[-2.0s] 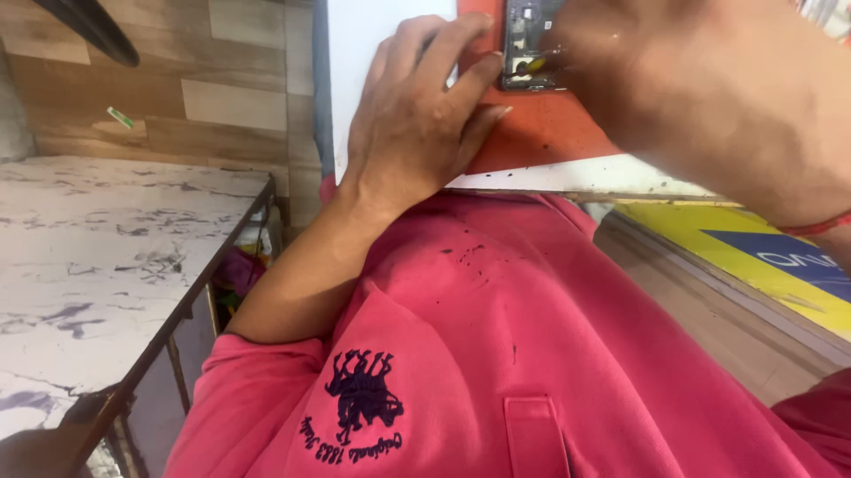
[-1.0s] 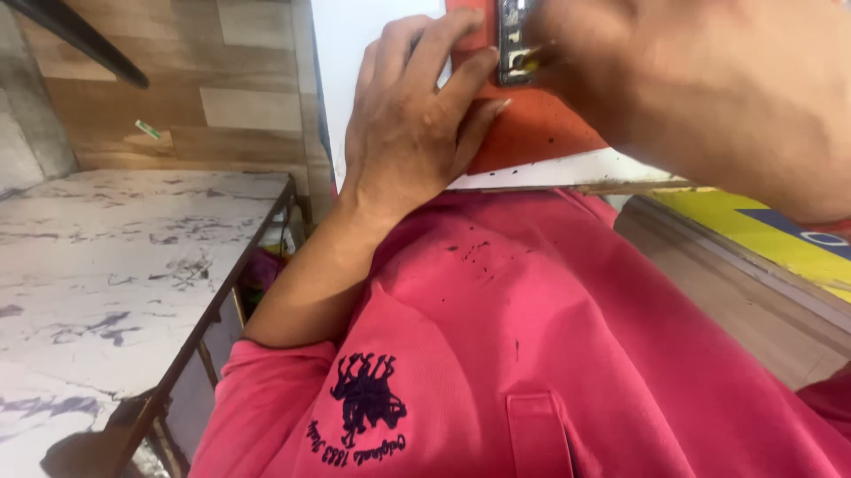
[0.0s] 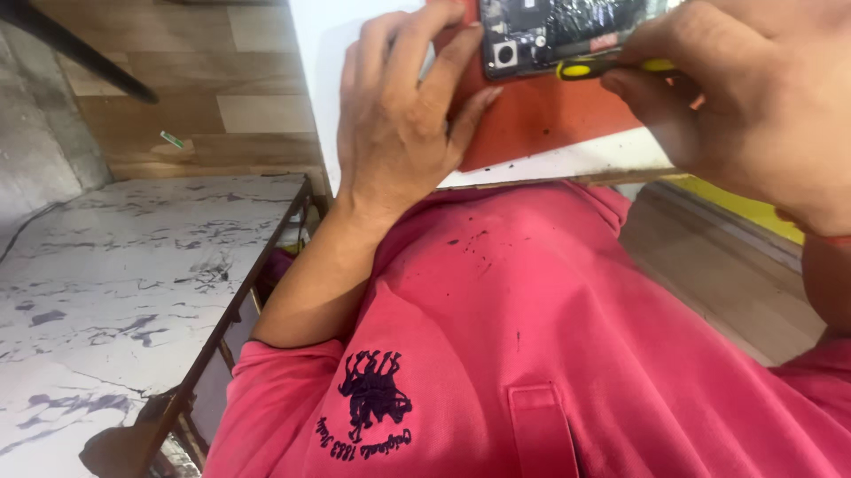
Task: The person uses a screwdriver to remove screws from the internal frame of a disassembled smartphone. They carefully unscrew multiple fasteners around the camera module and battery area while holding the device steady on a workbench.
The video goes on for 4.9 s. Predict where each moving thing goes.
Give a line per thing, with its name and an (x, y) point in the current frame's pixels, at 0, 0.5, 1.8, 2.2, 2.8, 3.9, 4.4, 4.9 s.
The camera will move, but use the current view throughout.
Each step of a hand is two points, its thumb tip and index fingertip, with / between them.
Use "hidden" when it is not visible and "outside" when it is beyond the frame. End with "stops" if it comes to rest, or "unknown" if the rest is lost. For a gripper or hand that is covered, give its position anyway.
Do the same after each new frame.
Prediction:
yellow and black screwdriver: (605, 65) (603, 65) (550, 51) (586, 50) hidden (661, 91) (658, 125) (640, 156)
left hand: (492, 93)/(474, 34) (492, 91)/(482, 35) (496, 98)/(481, 35) (498, 102)/(487, 44) (493, 87)/(487, 31) (520, 108)/(514, 60) unknown
right hand: (635, 80)/(655, 57) (619, 80)/(639, 63) (603, 50)/(554, 24) (588, 74)/(579, 38) (555, 53)/(595, 35) (675, 103)/(714, 91) (666, 135)/(704, 127) (653, 140)/(687, 120)

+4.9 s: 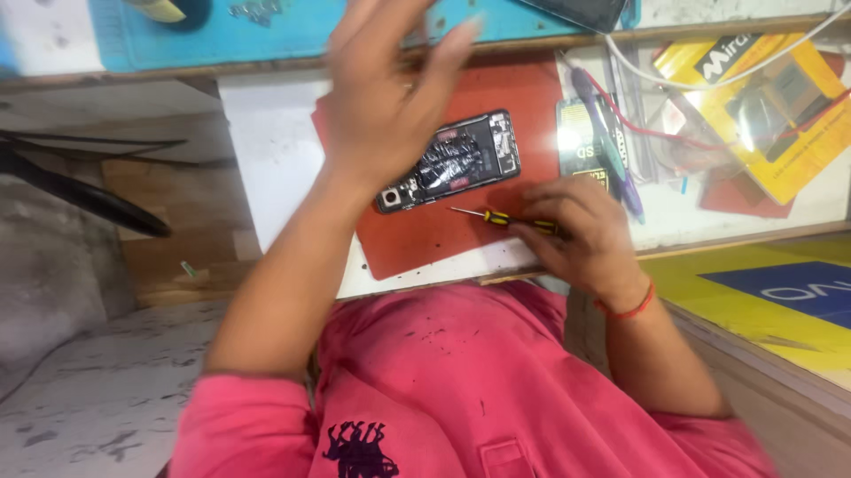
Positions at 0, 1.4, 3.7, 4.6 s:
yellow and black screwdriver: (513, 220) hidden (528, 234) (519, 231)
black smartphone with open back: (445, 162) (392, 168) (599, 123) (399, 154)
left hand: (450, 31)/outside (333, 110)/(377, 79) unknown
right hand: (519, 208)/(532, 192) (447, 202)/(436, 203) (606, 157)/(611, 136) (515, 233)/(518, 215)

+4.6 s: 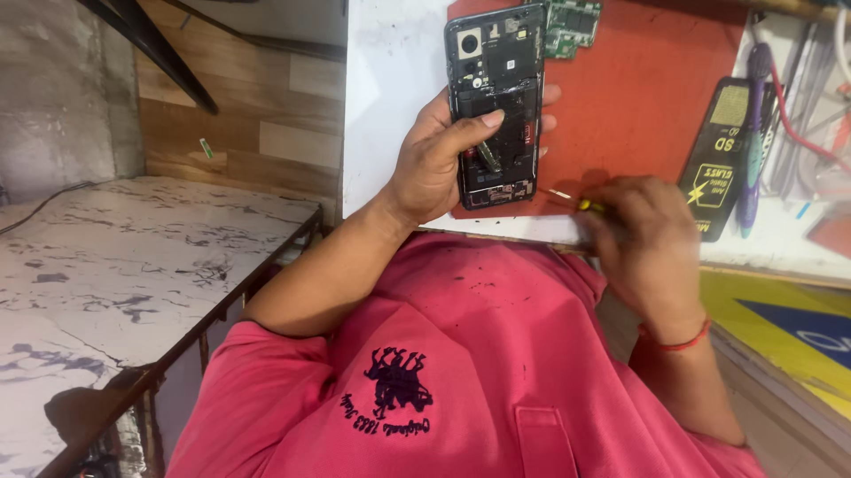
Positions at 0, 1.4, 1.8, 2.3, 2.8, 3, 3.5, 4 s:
yellow and black screwdriver: (601, 210) (674, 89) (635, 89) (626, 90) (623, 93) (624, 96) (628, 85) (676, 65)
left hand: (492, 115)/(522, 77) (493, 96)/(525, 64) (498, 96)/(529, 71) (499, 95)/(530, 71) (500, 96)/(529, 71) (503, 101)/(530, 82) (451, 77)/(526, 83) (403, 75)/(520, 82)
right hand: (592, 209)/(600, 191) (710, 103)/(735, 105) (653, 95)/(676, 99) (644, 94)/(660, 103) (641, 96)/(651, 107) (640, 100)/(648, 108) (618, 112)/(638, 92) (670, 93)/(698, 62)

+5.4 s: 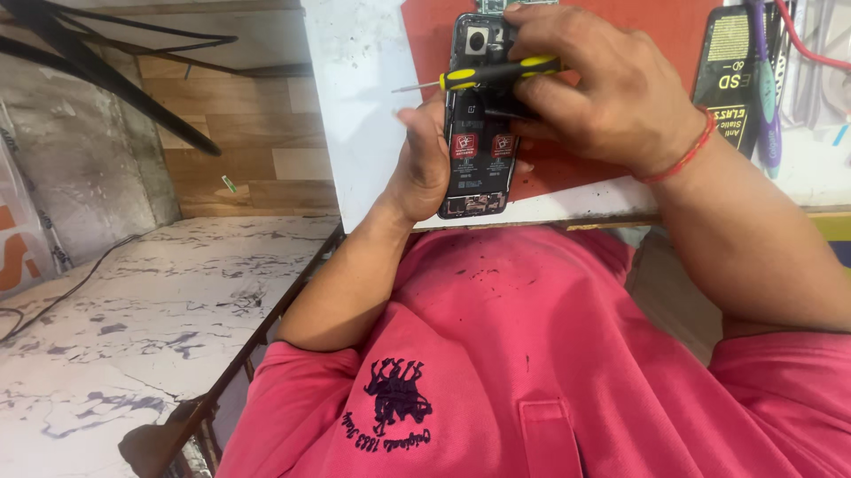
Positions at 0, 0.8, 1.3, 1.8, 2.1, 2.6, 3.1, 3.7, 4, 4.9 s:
yellow and black screwdriver: (492, 74) (518, 75) (688, 67) (628, 97) (639, 99) (608, 157) (582, 133) (564, 86) (541, 74) (608, 72)
left hand: (396, 117)/(518, 106) (377, 109)/(517, 94) (487, 108)/(520, 101) (491, 113)/(521, 88) (490, 114)/(514, 89) (490, 121)/(505, 75) (504, 133)/(509, 79) (486, 134)/(500, 74) (410, 97)/(513, 97) (444, 99)/(518, 106)
right hand: (515, 124)/(528, 87) (533, 114)/(533, 95) (643, 115)/(664, 100) (640, 153)/(662, 101) (639, 145)/(665, 108) (627, 165)/(630, 155) (586, 143)/(596, 131) (573, 98)/(584, 90) (554, 74)/(571, 59) (600, 88)/(632, 70)

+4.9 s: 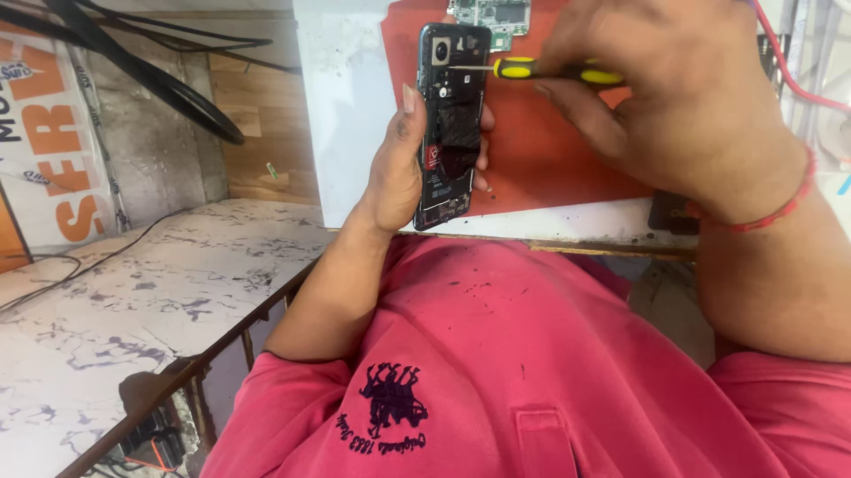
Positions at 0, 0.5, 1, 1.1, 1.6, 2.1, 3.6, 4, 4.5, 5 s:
yellow and black screwdriver: (548, 70) (548, 74) (563, 56) (563, 45) (591, 24) (581, 8) hidden (589, 47) (579, 53) (567, 60)
black smartphone with open back: (452, 125) (454, 124) (444, 124) (443, 123) (449, 129) (461, 134) (457, 125) (433, 117) (424, 118) (439, 111)
left hand: (400, 92)/(481, 105) (403, 91)/(484, 109) (389, 92)/(475, 96) (388, 92)/(472, 93) (407, 99)/(478, 93) (432, 113)/(479, 64) (412, 103)/(476, 103) (373, 87)/(466, 91) (356, 87)/(462, 101) (358, 85)/(476, 100)
right hand: (543, 86)/(568, 68) (552, 83)/(568, 74) (562, 66)/(585, 58) (561, 49)/(581, 42) (493, 83)/(558, 39) (476, 88)/(541, 57) (639, 24)/(656, 12) (581, 68)/(584, 45) outside/(647, 12) (531, 93)/(541, 42)

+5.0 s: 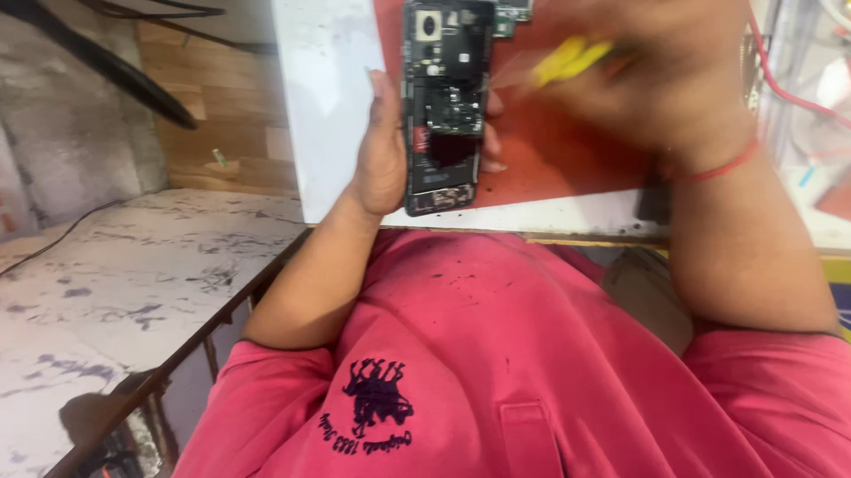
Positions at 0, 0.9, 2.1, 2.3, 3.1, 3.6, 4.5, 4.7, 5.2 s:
yellow and black screwdriver: (585, 56) (509, 104) (515, 95) (511, 112) (615, 1) (591, 26) (615, 51) (610, 51) (571, 72)
black smartphone with open back: (445, 104) (462, 116) (465, 113) (467, 114) (463, 114) (453, 111) (455, 110) (456, 110) (467, 115)
left hand: (361, 72)/(483, 93) (393, 96)/(485, 65) (395, 96)/(482, 66) (367, 102)/(483, 64) (395, 66)/(496, 86) (387, 61)/(490, 78) (390, 61)/(490, 75) (386, 61)/(492, 80) (377, 75)/(495, 74)
right hand: (544, 88)/(561, 35) (513, 102)/(516, 70) (535, 93)/(524, 75) (512, 113)/(523, 79) (588, 58)/(618, 17) (637, 43)/(650, 38) (667, 39)/(668, 47) (653, 37)/(653, 44) (604, 76)/(614, 66)

